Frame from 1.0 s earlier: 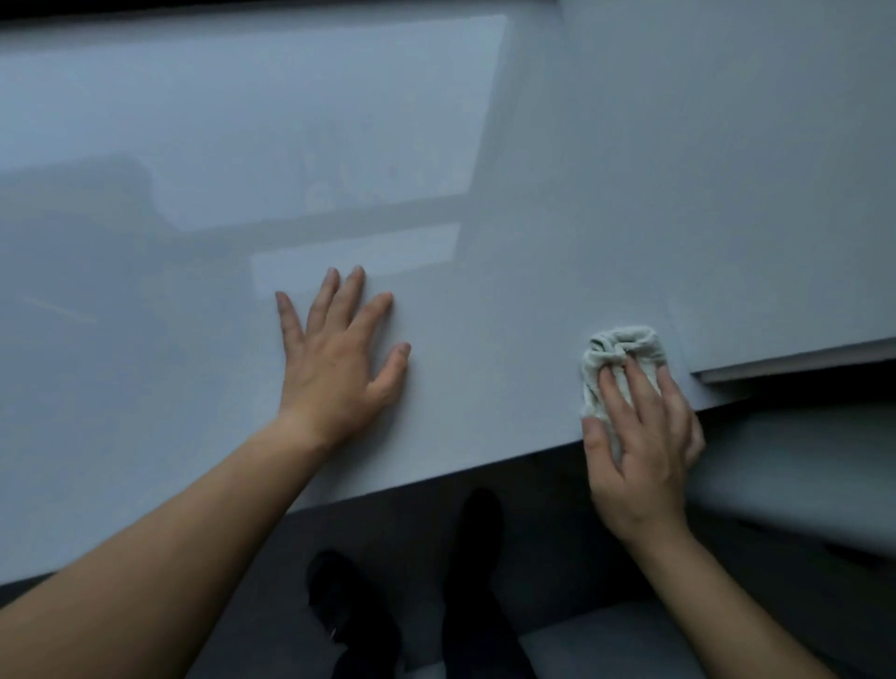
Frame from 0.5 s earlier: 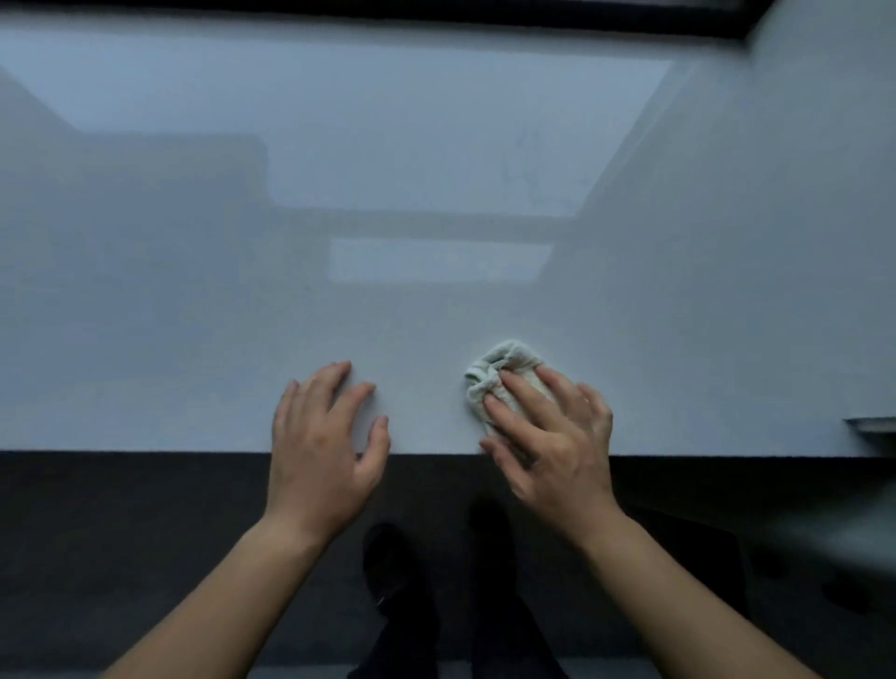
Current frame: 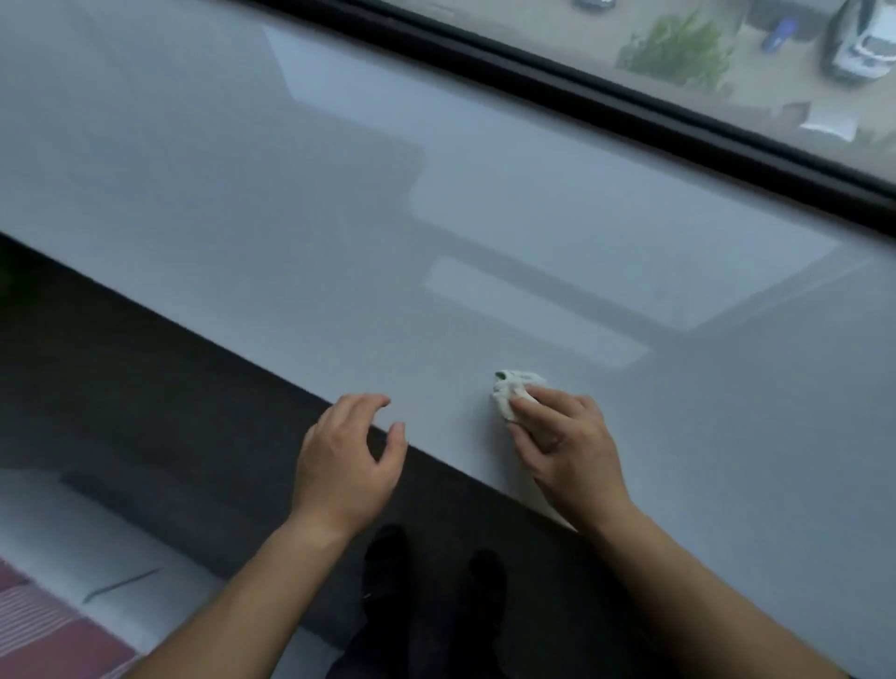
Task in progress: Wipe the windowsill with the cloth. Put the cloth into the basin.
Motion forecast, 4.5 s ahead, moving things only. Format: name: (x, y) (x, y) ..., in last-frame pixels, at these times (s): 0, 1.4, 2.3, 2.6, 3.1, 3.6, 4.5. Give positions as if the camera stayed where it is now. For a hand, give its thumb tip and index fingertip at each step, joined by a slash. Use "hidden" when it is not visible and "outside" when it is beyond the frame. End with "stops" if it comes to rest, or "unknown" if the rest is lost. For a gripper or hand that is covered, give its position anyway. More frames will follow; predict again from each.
white cloth: (519, 398) outside outside outside outside outside outside
left hand: (398, 425)/(391, 404) outside outside outside outside outside outside
right hand: (514, 423)/(509, 403) outside outside outside outside outside outside

